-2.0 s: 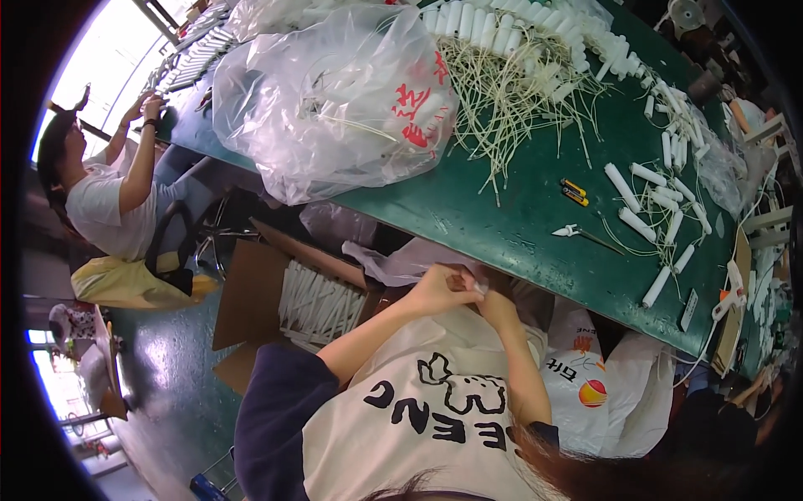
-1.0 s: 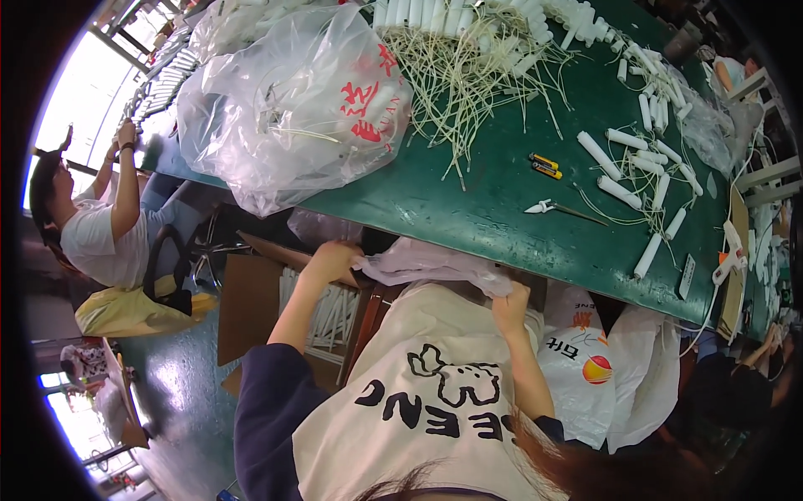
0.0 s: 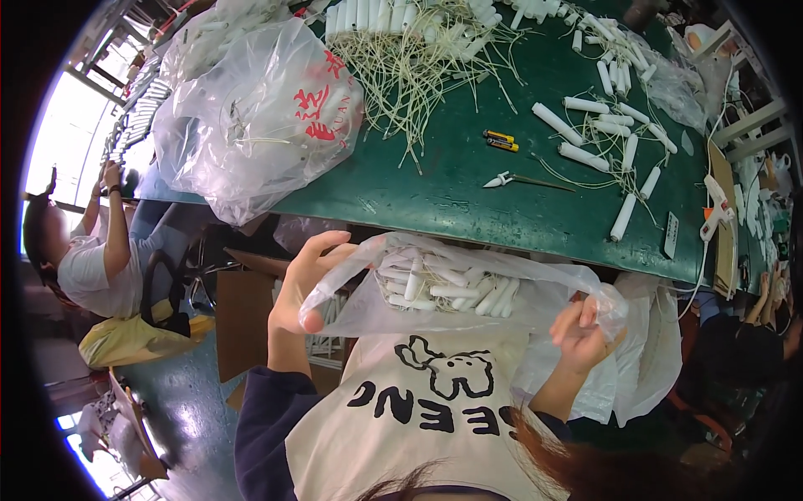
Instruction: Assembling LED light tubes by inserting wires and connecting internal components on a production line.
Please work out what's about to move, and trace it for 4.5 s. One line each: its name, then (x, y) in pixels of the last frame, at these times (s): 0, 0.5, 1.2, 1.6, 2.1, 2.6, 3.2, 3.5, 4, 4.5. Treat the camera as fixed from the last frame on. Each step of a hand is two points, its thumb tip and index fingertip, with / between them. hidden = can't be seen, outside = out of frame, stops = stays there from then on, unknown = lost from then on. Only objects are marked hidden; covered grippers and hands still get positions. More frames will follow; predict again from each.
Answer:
small translucent plastic bag of tubes: (452, 291) (463, 280) (466, 276) (461, 278) (466, 282) stops
large plastic bag with red print: (258, 120) (258, 120) (258, 120) (258, 120) (262, 116) (260, 122) (263, 122) (259, 118) (243, 118) (196, 133)
bunch of white wired LED tubes: hidden hidden hidden hidden hidden hidden hidden hidden (212, 32) outside
left hand: (322, 330)/(349, 230) (302, 257)/(316, 247) (273, 147)/(281, 103) (289, 124)/(294, 105) (308, 140)/(305, 122) (328, 113)/(335, 82) (324, 95)/(325, 74) (273, 96)/(276, 65) (218, 58)/(210, 25) unknown
right hand: (608, 318)/(584, 313) (588, 308)/(587, 284) (584, 306)/(581, 286) (579, 311)/(575, 293) (571, 312)/(569, 296) (571, 314)/(566, 298) stops

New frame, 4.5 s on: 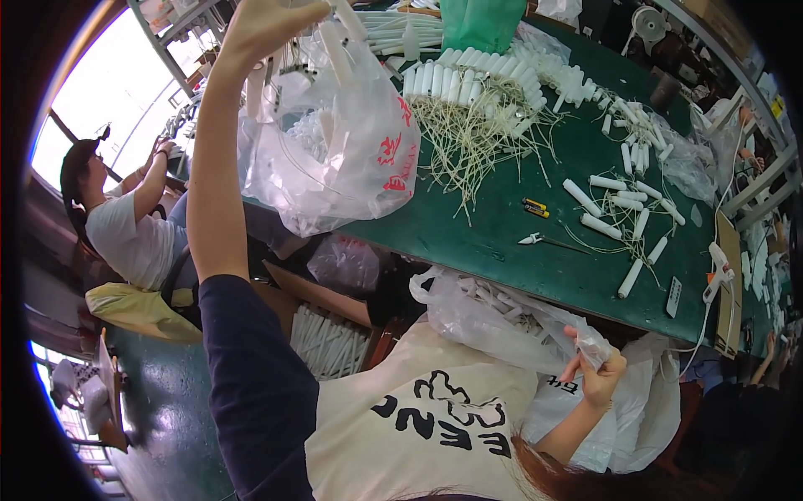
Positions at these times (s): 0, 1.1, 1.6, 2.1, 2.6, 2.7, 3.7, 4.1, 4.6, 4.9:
small translucent plastic bag of tubes: (497, 321) (497, 322) (500, 322) (504, 322) (509, 323) (509, 322) (516, 330) stops
large plastic bag with red print: (329, 144) (346, 160) stops
bunch of white wired LED tubes: (329, 31) (371, 33) (401, 24) (457, 15) (577, 18) (575, 21) (723, 230) (650, 231) (629, 235) (637, 258)
right hand: (582, 354)/(576, 344) (581, 351)/(575, 339) (579, 354)/(574, 342) (582, 352)/(579, 336) (583, 348)/(580, 330) (583, 346)/(579, 328) (607, 336)/(596, 315) stops

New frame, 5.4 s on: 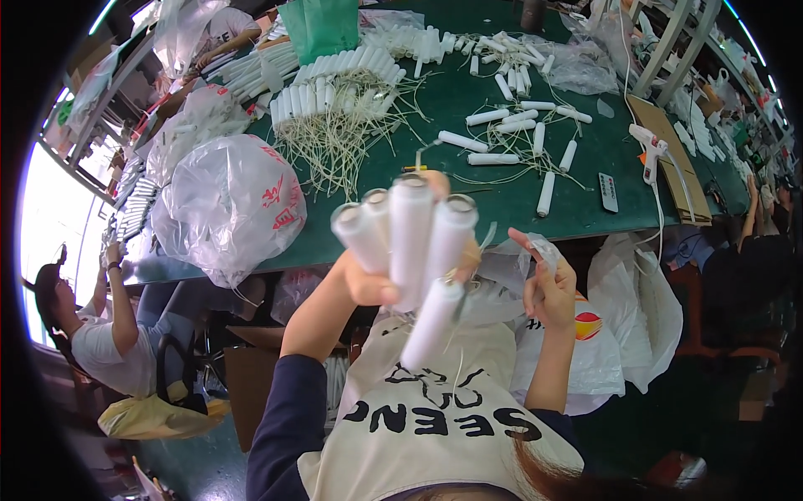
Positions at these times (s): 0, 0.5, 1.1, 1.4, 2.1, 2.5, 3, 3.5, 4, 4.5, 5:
small translucent plastic bag of tubes: (487, 288) (452, 292) (459, 279) (474, 298) (458, 286) (457, 288) (459, 288) (461, 292) (443, 288) (437, 288) (436, 288)
bunch of white wired LED tubes: (412, 244) (453, 211) (484, 298) (483, 283) (456, 284) hidden hidden hidden hidden hidden hidden
left hand: (384, 310)/(444, 201) (453, 262)/(466, 159) (469, 308)/(501, 282) (474, 304)/(499, 269) (441, 293)/(461, 264) (411, 322)/(429, 293) (426, 284)/(420, 294) (455, 315)/(456, 298) (246, 232)/(246, 229) (243, 193)/(239, 163) (253, 208)/(256, 185)
right hand: (545, 260)/(527, 246) (541, 266)/(522, 248) (535, 281)/(521, 259) (527, 299)/(513, 278) (523, 298)/(503, 275) (538, 286)/(522, 264) (536, 288)/(519, 268) stops

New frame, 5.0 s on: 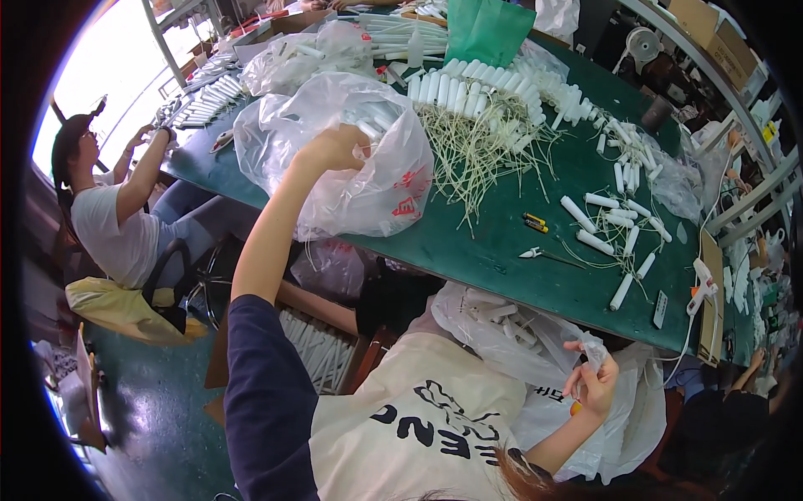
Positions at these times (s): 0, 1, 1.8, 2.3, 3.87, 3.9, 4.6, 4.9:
small translucent plastic bag of tubes: (504, 332) (505, 331) (505, 328) hidden (513, 336) (513, 337) (552, 356) (549, 358)
large plastic bag with red print: (339, 157) (347, 144) (349, 168) (344, 167) (415, 183) stops
bunch of white wired LED tubes: hidden hidden hidden hidden (477, 46) (529, 93) (537, 328) (503, 344)
left hand: (355, 169)/(367, 148) (414, 73)/(405, 68) (355, 145)/(356, 134) (367, 164)/(368, 143) (529, 65)/outside (560, 143)/(549, 43) (545, 341)/(551, 335) (527, 334)/(525, 344)

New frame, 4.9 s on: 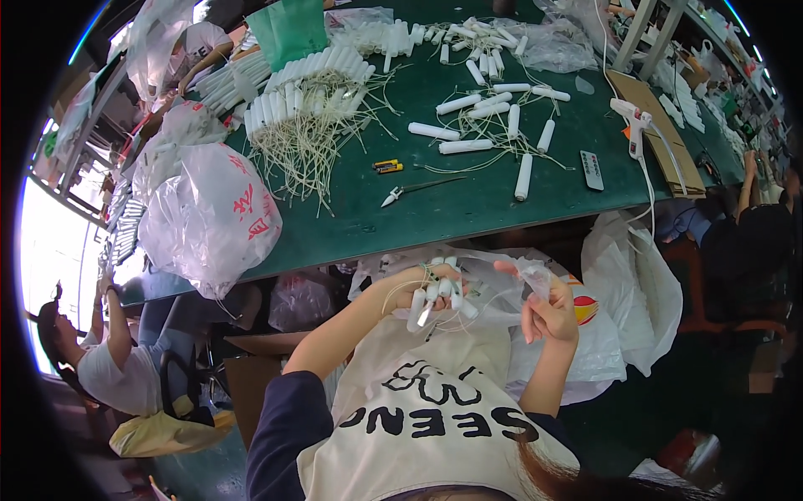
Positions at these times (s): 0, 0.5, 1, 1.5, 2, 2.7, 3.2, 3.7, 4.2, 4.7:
small translucent plastic bag of tubes: (470, 288) (463, 292) (463, 289) (459, 285) (459, 281) (460, 281) (462, 280) (464, 281) (441, 281) (437, 281)
left hand: (454, 272)/(461, 282) (438, 285)/(442, 295) (462, 288)/(459, 287) (456, 270)/(445, 258) (428, 306)/(428, 289) (415, 309)/(420, 304) (419, 272)/(427, 269) (442, 274)/(439, 251) (443, 326)/(463, 302) (358, 322)/(349, 305)
right hand: (533, 295)/(515, 276) (533, 294)/(516, 273) (530, 298)/(512, 275) (529, 298)/(511, 278) (532, 293)/(515, 273) (536, 294)/(519, 277) (536, 293)/(520, 277) (534, 296)/(517, 278) (499, 324)/(478, 295) (523, 281)/(509, 251)

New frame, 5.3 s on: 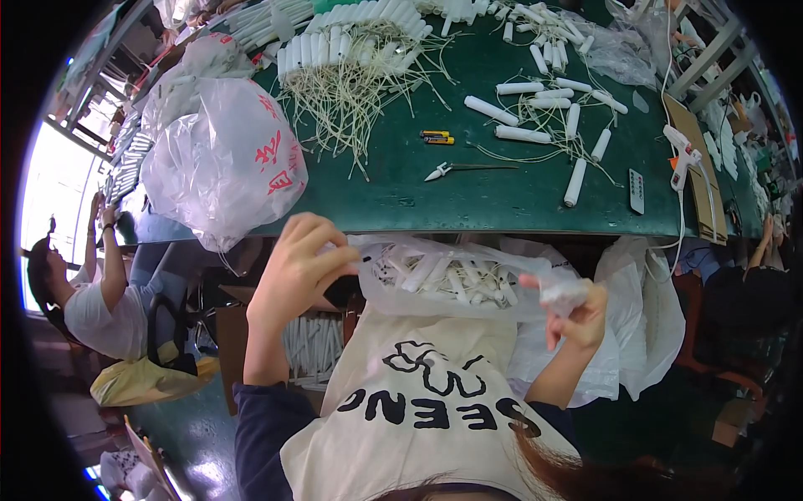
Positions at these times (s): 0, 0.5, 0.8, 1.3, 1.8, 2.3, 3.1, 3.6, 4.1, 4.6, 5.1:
large plastic bag with red print: (226, 163) (226, 163) (224, 168) (225, 177) (231, 172) (230, 168) (240, 164) (240, 163) (234, 169) (204, 163) (166, 190)
white LED tube with wired circuit board: hidden hidden hidden hidden hidden hidden hidden hidden hidden (190, 124) (75, 124)
left hand: (352, 266)/(346, 251) (164, 178)/(165, 170) (222, 165)/(225, 162) (267, 216)/(258, 187) (231, 209)/(229, 206) (232, 196)/(225, 185) (301, 128)/(301, 125) (279, 117)/(285, 103) (246, 114)/(247, 98) (179, 99)/(177, 110) unknown
right hand: (556, 322)/(546, 298) (571, 337)/(559, 316) (564, 331)/(555, 310) (559, 332)/(550, 307) (559, 333)/(548, 306) (562, 334)/(549, 307) (555, 331)/(543, 305) stops

